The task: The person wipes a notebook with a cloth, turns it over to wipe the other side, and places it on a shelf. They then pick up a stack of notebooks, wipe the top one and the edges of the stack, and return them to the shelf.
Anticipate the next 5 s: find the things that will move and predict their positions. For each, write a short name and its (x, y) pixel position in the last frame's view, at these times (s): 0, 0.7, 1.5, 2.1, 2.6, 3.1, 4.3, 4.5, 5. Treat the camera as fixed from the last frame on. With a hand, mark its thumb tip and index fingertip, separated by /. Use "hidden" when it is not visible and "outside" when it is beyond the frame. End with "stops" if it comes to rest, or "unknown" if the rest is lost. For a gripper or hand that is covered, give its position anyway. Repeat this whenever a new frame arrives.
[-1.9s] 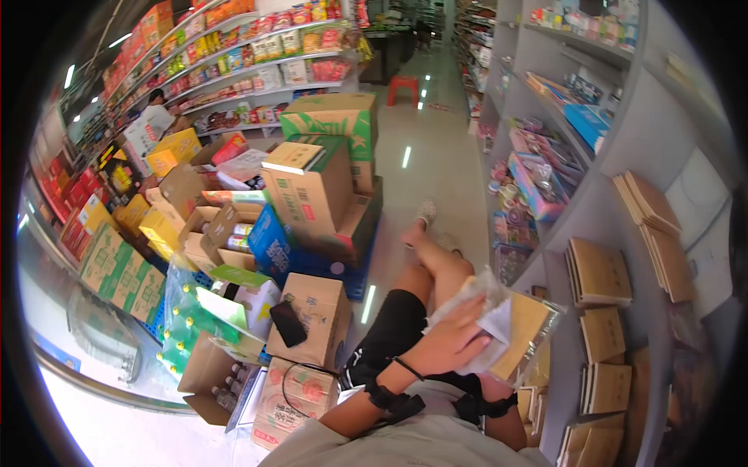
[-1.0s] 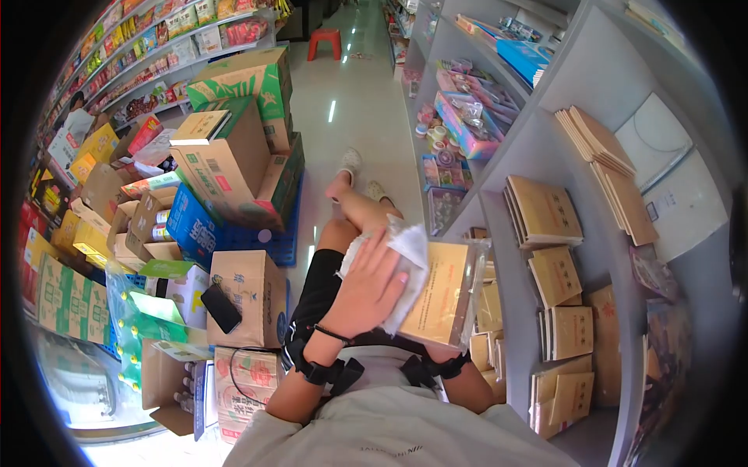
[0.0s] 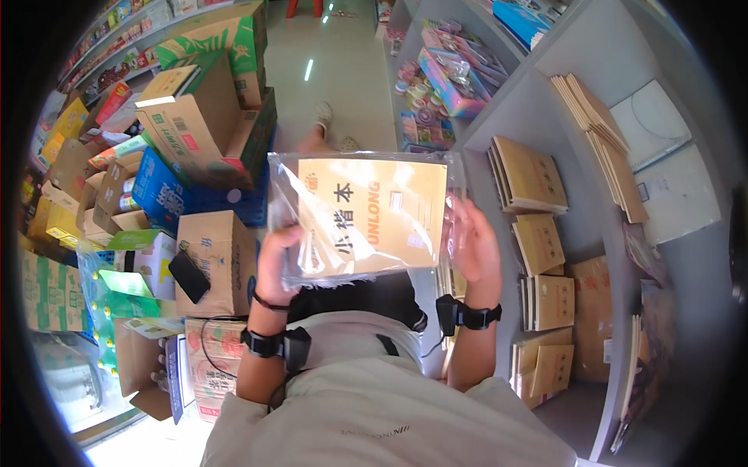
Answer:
white cleaning cloth: (333, 281) (330, 285) (333, 242) (332, 238) (334, 242) (338, 242) (333, 239) (332, 238) (296, 231)
small tan notebook pack in loose clear plastic: (368, 216) (375, 246) (543, 243) stops
large yellow shrink-wrapped notebook stack: hidden (474, 327) (474, 327) (474, 327) (474, 327) (472, 326) (463, 319) (454, 318) (390, 303)
left hand: (291, 230)/(315, 208) (329, 228)/(341, 226) (307, 212)/(318, 206) (307, 213)/(304, 202) (313, 213)/(312, 204) (319, 215)/(312, 201) unknown
right hand: (472, 202)/(438, 195) (431, 246)/(409, 241) (548, 256)/(537, 247) (450, 337)/(465, 333) (452, 347)/(451, 350) (466, 358)/(461, 352) (479, 333)/(474, 329) (471, 329)/(466, 329) (459, 314)/(458, 312)

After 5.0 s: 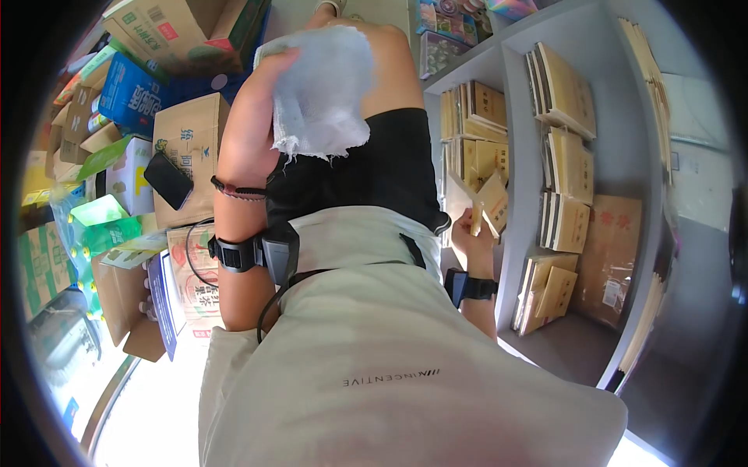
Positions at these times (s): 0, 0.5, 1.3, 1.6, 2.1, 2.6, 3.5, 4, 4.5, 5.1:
white cleaning cloth: (321, 92) (300, 8) hidden hidden outside outside outside outside outside outside
large yellow shrink-wrapped notebook stack: (465, 201) (500, 30) outside outside outside outside outside outside outside outside
left hand: (295, 50)/(326, 43) (232, 19)/outside outside outside outside outside outside outside outside outside
right hand: (477, 216)/(475, 213) (528, 123)/(512, 106) outside outside outside outside outside outside outside outside

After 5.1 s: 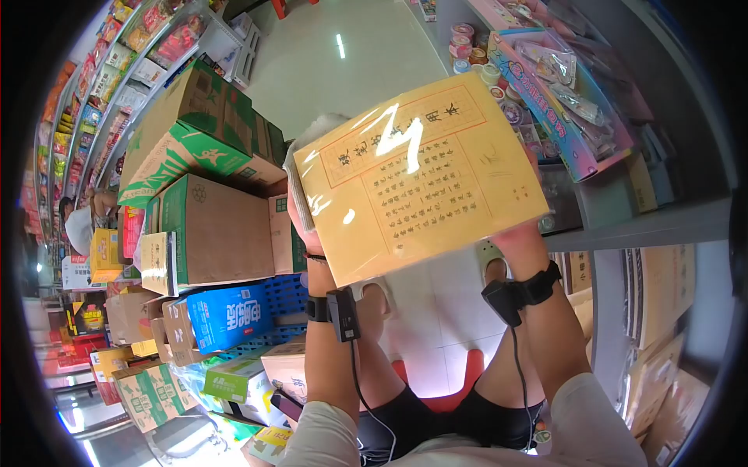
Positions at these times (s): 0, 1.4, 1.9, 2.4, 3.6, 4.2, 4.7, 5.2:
white cleaning cloth: (300, 181) (357, 211) (337, 193) (350, 215) (337, 187) (327, 159) (326, 161) (356, 191)
large yellow shrink-wrapped notebook stack: (418, 177) (447, 158) (456, 163) (442, 163) (448, 160) (458, 156) (446, 172) (462, 146)
left hand: (295, 181)/(323, 157) (333, 175)/(356, 150) (333, 172)/(359, 150) (324, 181)/(348, 158) (326, 177)/(352, 151) (322, 176)/(355, 150) (318, 173)/(349, 150) (338, 166)/(379, 147)
right hand: (522, 150)/(496, 138) (545, 154)/(517, 139) (554, 151)/(532, 134) (537, 148)/(508, 134) (543, 150)/(515, 132) (565, 152)/(534, 133) (536, 163)/(515, 146) (559, 156)/(531, 135)

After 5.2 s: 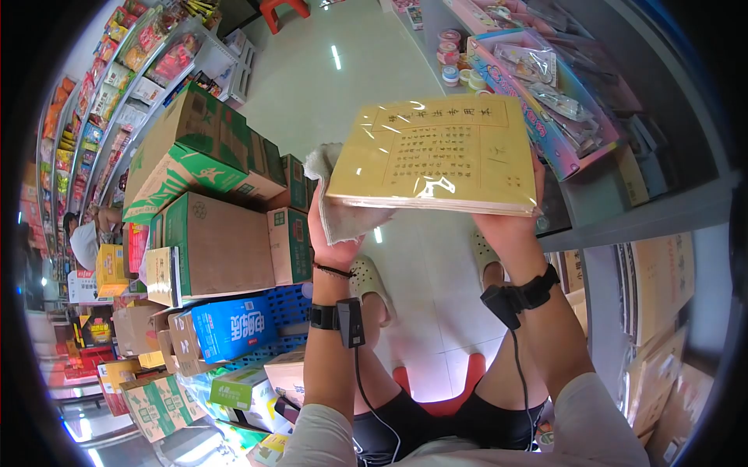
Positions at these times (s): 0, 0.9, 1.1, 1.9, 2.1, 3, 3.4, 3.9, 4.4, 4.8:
white cleaning cloth: (339, 204) (361, 189) (367, 184) (416, 182) (445, 197) (413, 170) (460, 198) (442, 186) (426, 176) (446, 190)
large yellow shrink-wrapped notebook stack: (435, 155) (462, 190) (464, 194) (445, 207) (441, 205) (477, 188) (478, 185) (460, 206) (476, 198) (497, 174)
left hand: (321, 181)/(358, 161) (363, 188)/(379, 177) (373, 188)/(381, 175) (427, 217)/(429, 186) (450, 247)/(454, 201) (423, 198)/(411, 164) (473, 241)/(467, 194) unknown
right hand: (533, 156)/(503, 138) (483, 227)/(492, 206) (490, 219)/(491, 203) (427, 200)/(420, 185) (455, 185)/(433, 176) (483, 204)/(488, 179) (494, 202)/(475, 165) (474, 188)/(457, 176) (482, 180)/(480, 166) (516, 188)/(522, 172)

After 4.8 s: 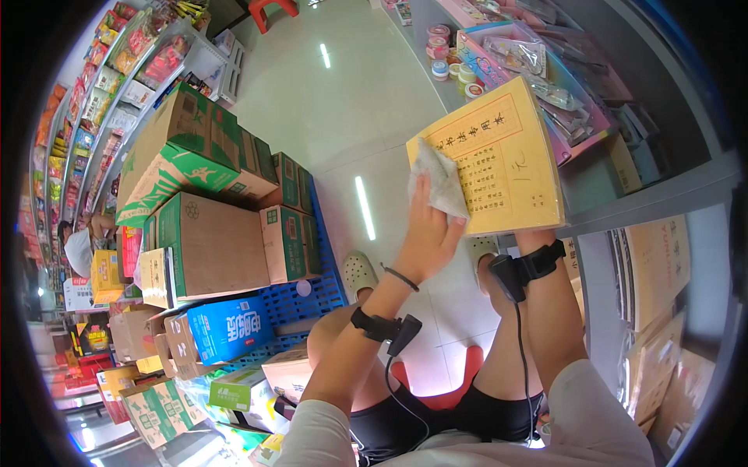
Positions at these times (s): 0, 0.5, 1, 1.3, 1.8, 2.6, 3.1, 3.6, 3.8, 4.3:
white cleaning cloth: (438, 181) (462, 195) (423, 186) (401, 166) (388, 170) (438, 186) (379, 165) (388, 163) (419, 176) (426, 178)
large yellow shrink-wrapped notebook stack: (489, 163) (474, 168) (442, 190) (435, 200) (462, 178) hidden hidden (454, 174) (465, 169) (446, 191)
left hand: (460, 215)/(450, 179) (481, 240)/(484, 200) (458, 230)/(438, 184) (427, 200)/(403, 159) (404, 194)/(395, 171) (450, 242)/(450, 186) (385, 181)/(381, 146) (395, 190)/(395, 163) (421, 211)/(424, 181) (434, 216)/(440, 175)
right hand: (508, 177)/(513, 161) (489, 154)/(466, 144) (451, 174)/(426, 174) (469, 190)/(443, 183) (504, 169)/(484, 158) unknown

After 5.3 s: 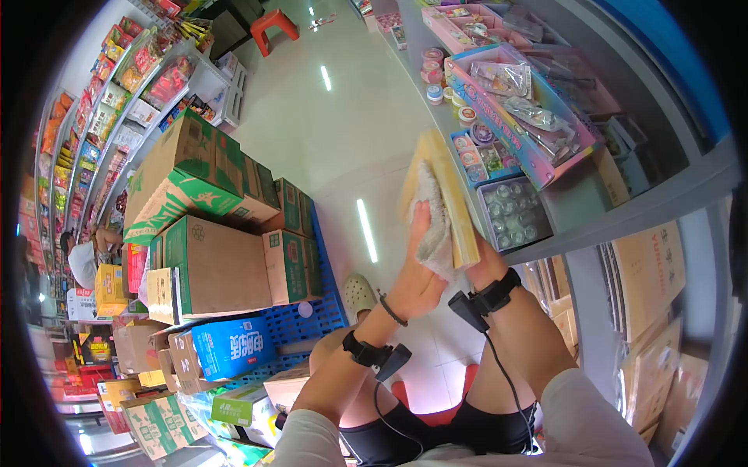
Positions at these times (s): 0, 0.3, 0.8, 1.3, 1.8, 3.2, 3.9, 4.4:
white cleaning cloth: (432, 219) (393, 197) (430, 205) (440, 199) (412, 194) (414, 197) (449, 211) (413, 199)
large yellow shrink-wrapped notebook stack: (444, 202) (429, 228) (461, 190) (433, 220) (466, 199) (444, 216) (464, 190) (447, 221)
left hand: (450, 265)/(446, 222) (415, 227)/(404, 193) (446, 248)/(444, 219) (447, 239)/(454, 207) (418, 222)/(420, 194) (415, 218)/(420, 191) (449, 251)/(456, 223) (422, 224)/(427, 193)
right hand: (452, 184)/(431, 176) (456, 202)/(440, 192) (494, 190)/(479, 175) (464, 195)/(435, 183) (480, 165)/(453, 156) (458, 180)/(436, 174) (486, 164)/(465, 157) (460, 195)/(444, 200)

